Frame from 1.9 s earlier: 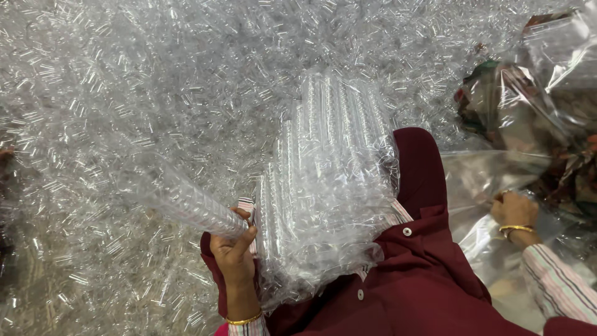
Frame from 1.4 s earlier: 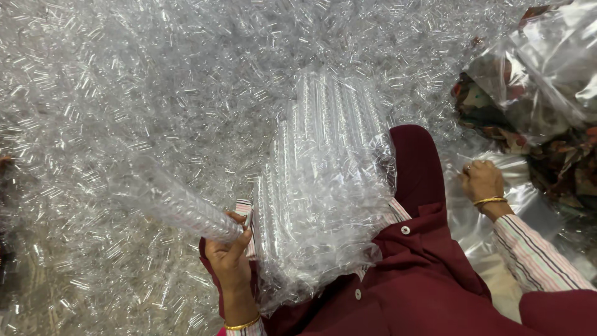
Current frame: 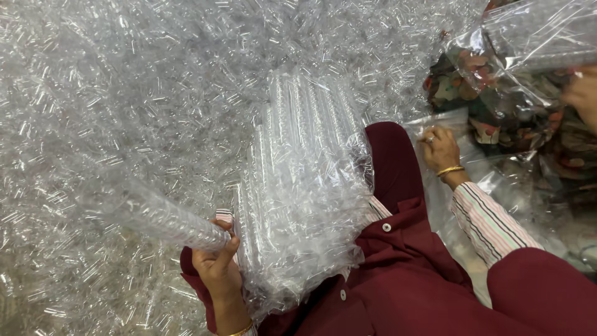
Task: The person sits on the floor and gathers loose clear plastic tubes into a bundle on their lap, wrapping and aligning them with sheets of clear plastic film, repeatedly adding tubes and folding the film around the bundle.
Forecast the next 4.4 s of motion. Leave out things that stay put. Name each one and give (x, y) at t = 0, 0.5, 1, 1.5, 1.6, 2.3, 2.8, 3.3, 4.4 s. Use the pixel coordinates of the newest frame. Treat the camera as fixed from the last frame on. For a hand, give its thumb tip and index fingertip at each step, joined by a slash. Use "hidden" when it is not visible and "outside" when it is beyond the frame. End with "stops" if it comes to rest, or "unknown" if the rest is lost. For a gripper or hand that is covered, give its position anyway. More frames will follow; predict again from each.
long stack of clear plastic tubes: (163, 217) (158, 222) (154, 223) (164, 229) (188, 236) (187, 134) (299, 124) (155, 157) (278, 128)
clear plastic film bag: (471, 187) (471, 194) (466, 198) (483, 202) (471, 196) (420, 168) (401, 59) (374, 109) (300, 102)
left hand: (236, 240)/(216, 224) (233, 243)/(210, 227) (231, 244)/(211, 227) (262, 234)/(241, 213) (303, 224)/(282, 197) (286, 163)/(268, 157) (363, 182)/(351, 167) (303, 168)/(282, 160) (270, 194)/(248, 172)
right hand: (422, 138)/(420, 133) (424, 139)/(417, 135) (476, 186)/(476, 147) (477, 96)/(481, 99) (422, 106)/(417, 106) (374, 96)/(387, 93) (341, 152)/(368, 161) (345, 132)/(365, 103) (319, 161)/(251, 139)

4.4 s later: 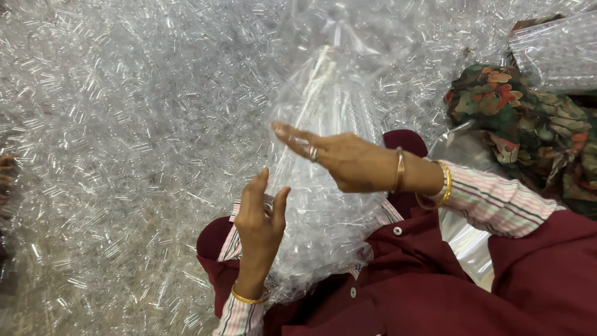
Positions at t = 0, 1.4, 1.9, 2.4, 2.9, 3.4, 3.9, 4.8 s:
long stack of clear plastic tubes: (303, 126) (363, 88) stops
clear plastic film bag: (326, 103) (339, 116) (324, 92) stops
long stack of clear plastic tubes: hidden hidden hidden hidden (244, 115) (251, 129) (262, 117) (261, 140)
left hand: (289, 189)/(270, 166) (242, 189)/(241, 178) (150, 245)/(135, 270) (218, 172)/(211, 171) (223, 161)/(211, 155) (230, 159)/(219, 155) (207, 164)/(193, 160) (232, 197)/(203, 189)
right hand: (337, 162)/(277, 135) (294, 150)/(288, 141) (259, 118)/(233, 99) (274, 123)/(256, 125) (246, 116)/(237, 102) (257, 139)/(251, 118) (272, 122)/(262, 110) (258, 130)/(251, 129)

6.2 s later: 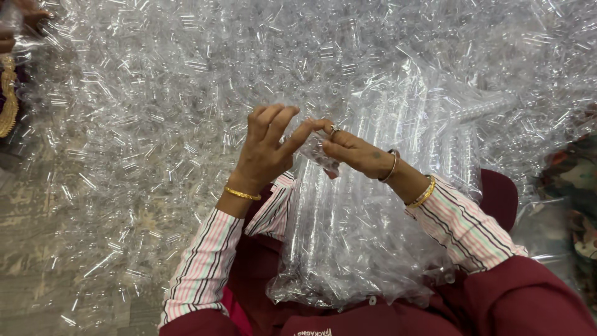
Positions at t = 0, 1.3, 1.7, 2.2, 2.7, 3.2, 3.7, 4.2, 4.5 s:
clear plastic film bag: (434, 101) (434, 101) (434, 101) (434, 101) (434, 101) (434, 101) (434, 101) (434, 101) (448, 83)
long stack of clear plastic tubes: (319, 149) (347, 129) (358, 137) (356, 136) (343, 139) (340, 146) (282, 151) (334, 123) (325, 115)
left hand: (293, 132)/(309, 119) (335, 157)/(326, 114) (224, 92)/(200, 72) (225, 106)/(202, 98) (250, 113)/(229, 93) (246, 108)/(263, 88) (235, 143)/(221, 108) (304, 172)/(297, 144) (300, 163)/(291, 136)
right hand: (321, 144)/(309, 154) (365, 108)/(332, 111) (383, 102)/(344, 106) (378, 105)/(344, 110) (366, 120)/(331, 123) (369, 133)/(330, 137) (338, 176)/(341, 142) (428, 96)/(482, 67) (386, 88)/(400, 94)

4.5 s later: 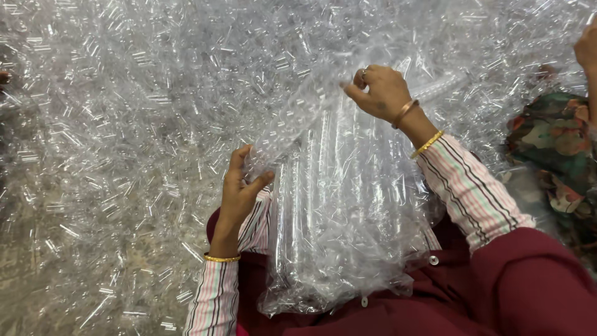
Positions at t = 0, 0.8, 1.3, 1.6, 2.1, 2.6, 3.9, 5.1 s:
clear plastic film bag: (401, 70) (390, 85) (387, 86) (388, 94) (382, 69) stops
long stack of clear plastic tubes: (291, 121) (376, 99) (394, 87) (404, 84) (422, 78) stops
left hand: (272, 173)/(259, 149) (335, 135)/(341, 115) (380, 127)/(383, 108) (297, 154)/(298, 139) (147, 242)/(132, 255) (230, 164)/(216, 150) (258, 122)/(243, 99) (291, 153)/(293, 128)
right hand: (344, 85)/(358, 89) (343, 119)/(315, 88) (325, 158)/(283, 131) (316, 141)/(306, 115) (304, 100)/(284, 83) (308, 96)/(293, 77) (281, 138)/(281, 120) (293, 88)/(281, 105)

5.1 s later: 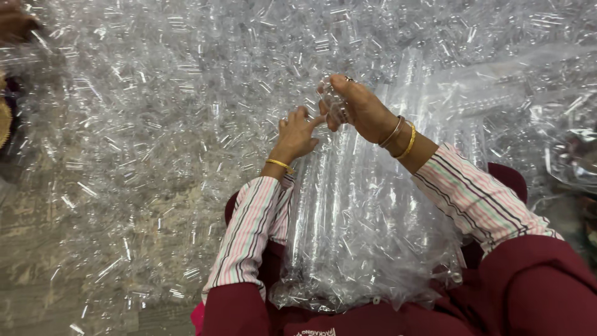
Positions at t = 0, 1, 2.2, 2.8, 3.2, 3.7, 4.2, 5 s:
long stack of clear plastic tubes: (333, 101) (331, 108) (308, 109) (335, 105) (332, 108) (323, 113) (342, 94) (345, 99)
left hand: (314, 143)/(321, 117) (285, 131)/(305, 113) (288, 105)/(293, 87) (285, 137)/(279, 109) (295, 111)/(286, 89) (306, 118)/(288, 98) (302, 104)/(259, 83) (229, 111)/(208, 92)
right hand: (337, 76)/(318, 92) (336, 86)/(322, 102) (314, 119)/(306, 108) (333, 85)/(329, 99) (338, 83)/(323, 95) (323, 108)/(314, 103) (356, 73)/(323, 86) (359, 73)/(326, 85)

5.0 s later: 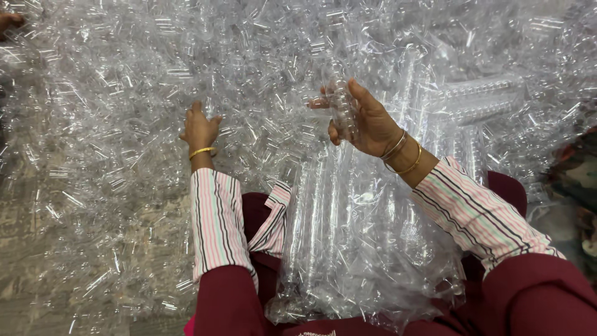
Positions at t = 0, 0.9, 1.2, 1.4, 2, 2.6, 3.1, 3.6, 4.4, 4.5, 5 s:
clear plastic film bag: (448, 79) (448, 79) (448, 79) (448, 79) (448, 79) (448, 79) (448, 79) (477, 81) (541, 93) (559, 92) outside
long stack of clear plastic tubes: (342, 105) (344, 95) (346, 91) (341, 90) (338, 105) (278, 116) (281, 103) (314, 96) (378, 88) (385, 82) (424, 85)
left hand: (222, 114)/(200, 95) (256, 96)/(254, 80) (245, 123)/(239, 109) (251, 100)/(233, 73) (239, 86)/(249, 59) (224, 124)/(212, 94) (267, 155)/(257, 129) (275, 144)/(265, 117) (334, 108)/(340, 72) (337, 104)/(333, 67) (365, 94)/(366, 88)
right hand: (357, 78)/(322, 90) (360, 75)/(323, 86) (364, 69)/(327, 80) (356, 74)/(325, 81) (358, 86)/(319, 100) (324, 139)/(332, 101) (351, 94)/(348, 72) (377, 77)/(379, 72) (385, 90)/(386, 86) (397, 85)/(395, 83) (375, 108)/(374, 108)

